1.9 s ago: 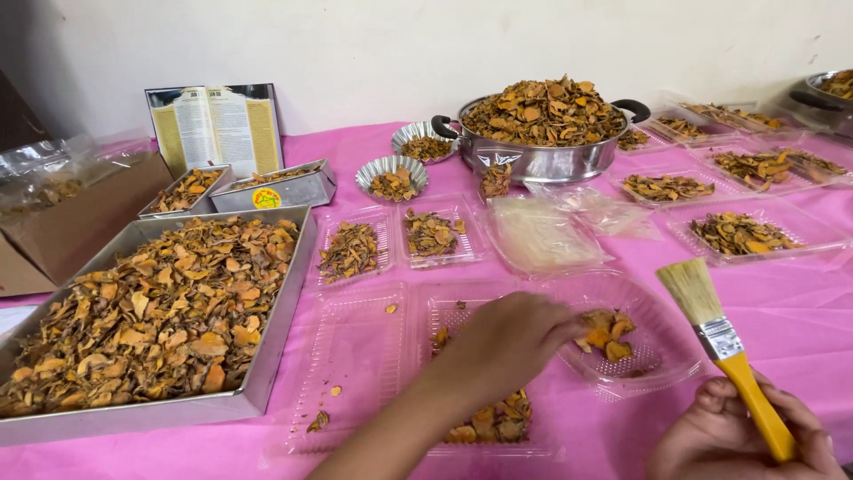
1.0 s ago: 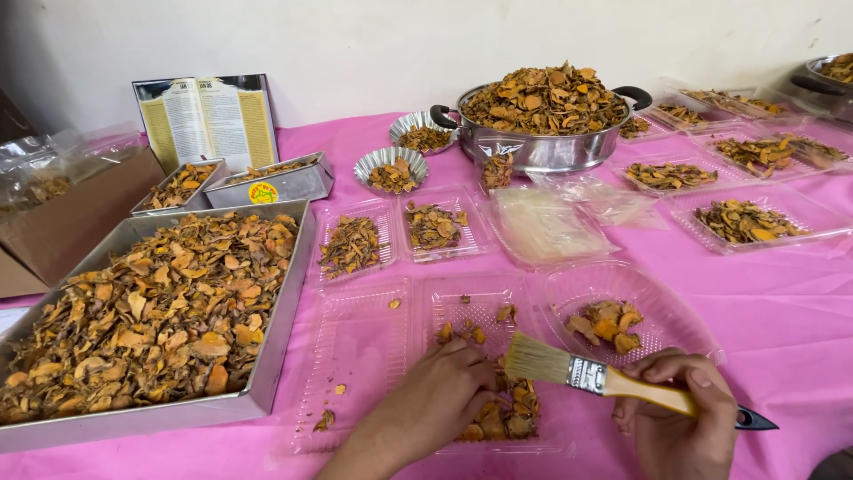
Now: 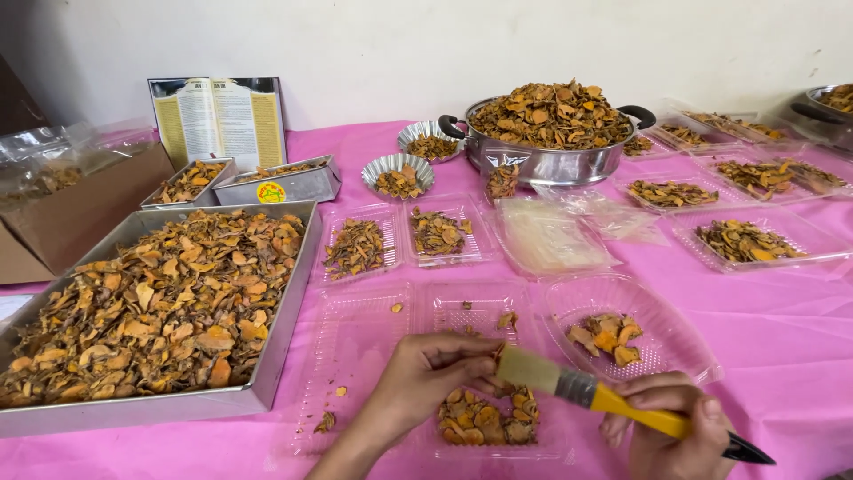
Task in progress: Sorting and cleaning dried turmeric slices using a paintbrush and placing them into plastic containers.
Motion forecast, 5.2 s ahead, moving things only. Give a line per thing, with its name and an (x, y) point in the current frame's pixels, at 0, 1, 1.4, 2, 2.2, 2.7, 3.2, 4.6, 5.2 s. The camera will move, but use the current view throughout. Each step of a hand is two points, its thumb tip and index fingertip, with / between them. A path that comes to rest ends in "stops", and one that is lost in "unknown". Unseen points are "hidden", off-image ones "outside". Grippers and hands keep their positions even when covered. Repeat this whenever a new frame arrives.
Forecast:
yellow-handled paintbrush: (617, 404) (611, 396) (615, 388) (598, 412) (606, 397) (620, 393) (612, 395) (608, 401) (603, 411)
left hand: (490, 368)/(503, 346) (488, 359)/(499, 343) (488, 358)/(495, 339) (484, 356)/(490, 339) (488, 359)/(496, 337) (477, 352)/(492, 343) (488, 361)/(498, 347) stops
right hand: (702, 401)/(633, 409) (696, 395)/(628, 397) (706, 396)/(636, 389) (669, 399)/(607, 414) (679, 394)/(614, 404) (705, 388)/(634, 395) (700, 393)/(630, 397) (674, 401)/(619, 404) (667, 419)/(608, 410)

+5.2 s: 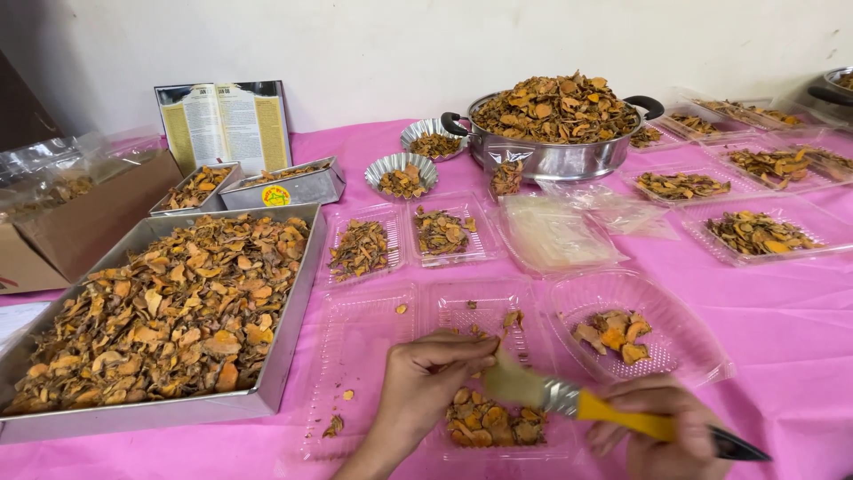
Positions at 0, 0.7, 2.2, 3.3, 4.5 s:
yellow-handled paintbrush: (609, 411) (623, 404) (621, 397) (618, 405) (613, 400)
right hand: (674, 419)/(614, 409) (704, 425)/(637, 405) (689, 411)/(637, 394) (694, 408)/(632, 405) (685, 411)/(628, 397)

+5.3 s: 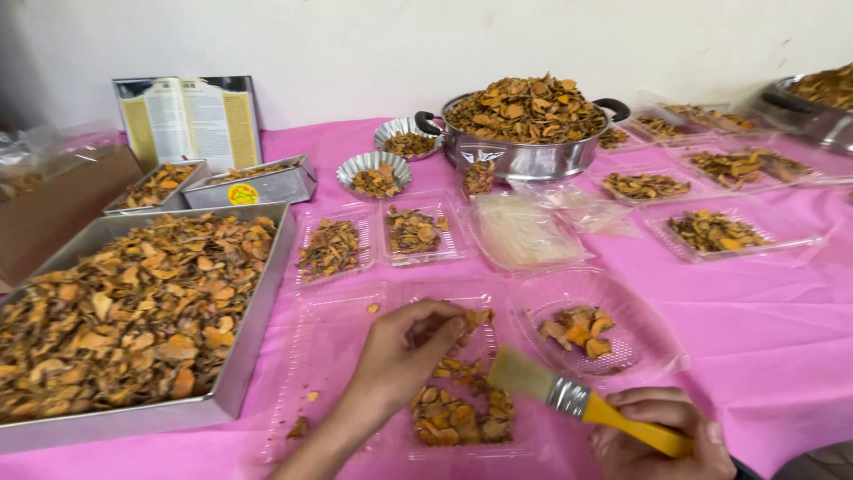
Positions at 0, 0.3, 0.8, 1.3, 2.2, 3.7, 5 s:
yellow-handled paintbrush: (609, 415) (662, 390) (598, 406) (599, 408) (583, 415) (578, 406) (581, 396)
left hand: (463, 326)/(472, 319) (574, 286)/(585, 284) (443, 422)/(457, 387) (462, 433)/(474, 408) (466, 398)/(476, 367) (462, 394)/(464, 358) (465, 391)/(466, 359)
right hand: (715, 426)/(629, 416) (773, 454)/(698, 407) (691, 421)/(612, 407) (690, 411)/(616, 413) (660, 417)/(596, 412) (673, 396)/(590, 408) (673, 395)/(592, 398)

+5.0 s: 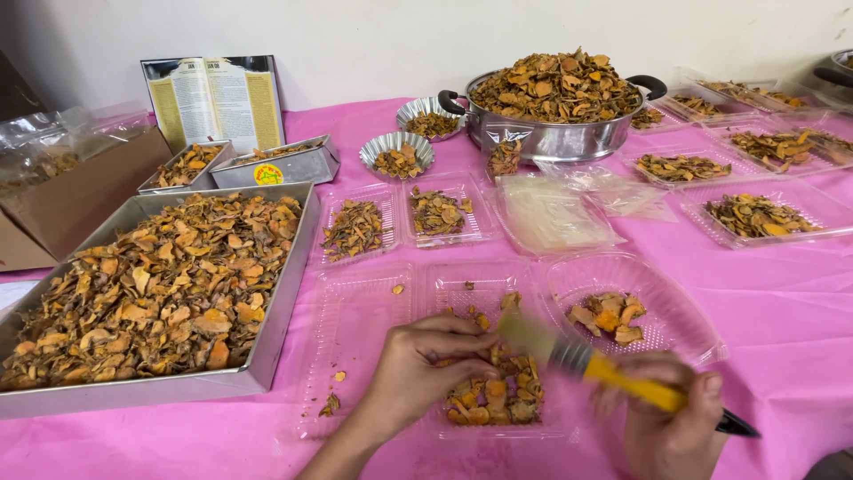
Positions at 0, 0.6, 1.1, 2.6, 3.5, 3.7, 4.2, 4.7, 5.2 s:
yellow-handled paintbrush: (614, 376) (603, 401) (619, 378) (602, 402) (611, 405) (603, 415) (608, 392) (613, 371) (650, 366)
dried turmeric slice: hidden (491, 349) (489, 351) (485, 347) (494, 350) (493, 355) (486, 344) (493, 345) (489, 327)
left hand: (495, 368)/(496, 336) (480, 360)/(493, 330) (485, 351)/(495, 338) (483, 359)/(489, 332) (484, 370)/(497, 338) (492, 366)/(494, 336) (482, 359)/(489, 329) (488, 361)/(493, 329) (491, 345)/(495, 318)
right hand: (714, 377)/(626, 379) (696, 376)/(615, 400) (719, 361)/(634, 374) (709, 386)/(615, 404) (725, 384)/(625, 402) (713, 383)/(615, 411) (727, 387)/(624, 394) (725, 386)/(626, 372) (779, 405)/(673, 382)

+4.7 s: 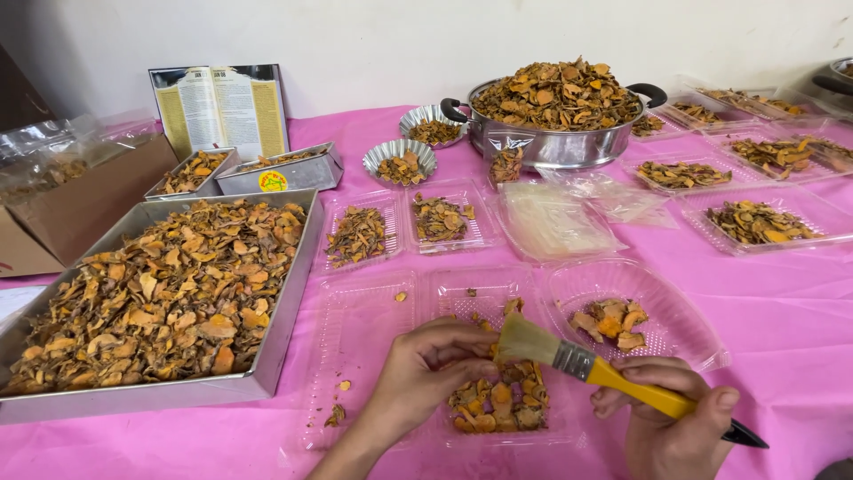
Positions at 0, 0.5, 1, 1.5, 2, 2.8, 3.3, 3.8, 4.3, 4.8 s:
yellow-handled paintbrush: (617, 380) (654, 375) (735, 367) (644, 383) (617, 396) (610, 410) (618, 394) (603, 412) (612, 408) (621, 390)
dried turmeric slice: (497, 353) (493, 335) (571, 339) (653, 344) stops
left hand: (492, 369)/(497, 337) (495, 353)/(499, 326) (615, 308)/(585, 337) (501, 408)/(502, 395) (495, 349)/(499, 344) (492, 363)/(501, 342) (496, 362)/(505, 343) (492, 358)/(500, 340) stops
right hand: (729, 395)/(630, 381) (784, 415)/(677, 391) (825, 448)/(762, 384) (759, 394)/(671, 390) (725, 398)/(635, 399) (714, 387)/(626, 412) (732, 391)/(635, 399) (711, 396)/(616, 414) (731, 394)/(627, 409) (737, 398)/(639, 394)

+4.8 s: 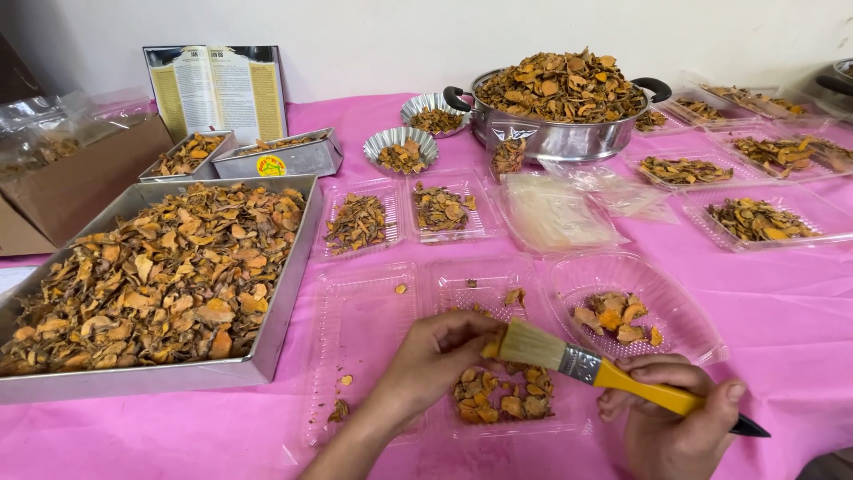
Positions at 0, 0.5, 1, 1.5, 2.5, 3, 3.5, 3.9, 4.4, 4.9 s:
yellow-handled paintbrush: (622, 380) (626, 375) (614, 383) (597, 401) (592, 402) (616, 381) (603, 396) (616, 391) (616, 392) (605, 403)
left hand: (491, 343)/(505, 330) (493, 347)/(509, 333) (496, 361)/(505, 314) (491, 347)/(504, 314) (489, 345)/(501, 313) (489, 348)/(503, 316) (491, 345)/(506, 317) (483, 336)/(499, 321) (482, 334)/(494, 335) (484, 337)/(495, 335)
right hand: (738, 389)/(639, 384) (742, 397)/(647, 380) (722, 383)/(628, 390) (685, 381)/(613, 400) (677, 379)/(602, 397) (722, 393)/(633, 384) (690, 384)/(615, 400) (710, 391)/(630, 394) (717, 390)/(631, 397) (710, 394)/(618, 404)

